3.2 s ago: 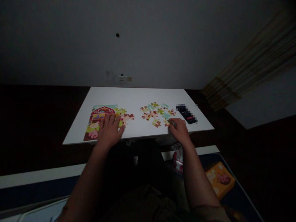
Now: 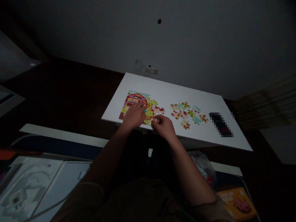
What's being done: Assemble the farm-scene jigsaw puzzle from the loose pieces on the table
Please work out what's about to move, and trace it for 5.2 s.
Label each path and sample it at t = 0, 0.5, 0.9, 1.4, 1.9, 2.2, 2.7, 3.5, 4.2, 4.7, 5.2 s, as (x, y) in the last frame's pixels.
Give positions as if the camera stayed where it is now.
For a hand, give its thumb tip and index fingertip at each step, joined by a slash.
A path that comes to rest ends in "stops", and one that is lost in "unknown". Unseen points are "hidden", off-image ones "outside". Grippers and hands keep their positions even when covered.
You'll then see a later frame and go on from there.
green puzzle piece with fence pattern: (186, 125) (186, 125) (186, 125) (186, 125) (184, 123) (176, 123) (156, 122) (158, 122) stops
left hand: (145, 113)/(148, 107) (145, 113)/(148, 107) (147, 113)/(148, 107) (151, 115)/(150, 107) stops
right hand: (154, 121)/(153, 119) (150, 120)/(156, 117) (189, 123)/(187, 122) (205, 130)/(201, 127) (187, 126)/(190, 122) (183, 125)/(181, 120) (162, 120)/(158, 119) (160, 122)/(159, 120) (159, 127)/(155, 123) (158, 127)/(158, 118) (159, 126)/(160, 117)

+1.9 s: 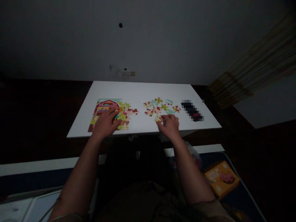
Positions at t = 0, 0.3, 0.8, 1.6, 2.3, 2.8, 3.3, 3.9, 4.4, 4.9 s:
green puzzle piece with fence pattern: (159, 119) (149, 122) (129, 125) (131, 126) (129, 126) (131, 127) (132, 126) (130, 126) stops
right hand: (159, 122)/(162, 117) (153, 122)/(151, 117) (132, 123)/(129, 123) (130, 126)/(130, 123) (130, 130)/(126, 127) (130, 131)/(128, 122) (130, 130)/(130, 121) (130, 131)/(127, 128) (130, 131)/(124, 127) (131, 130)/(125, 127)

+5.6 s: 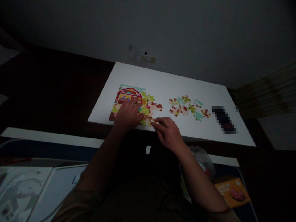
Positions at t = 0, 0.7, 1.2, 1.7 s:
right hand: (158, 129)/(151, 124) (157, 127)/(159, 119) stops

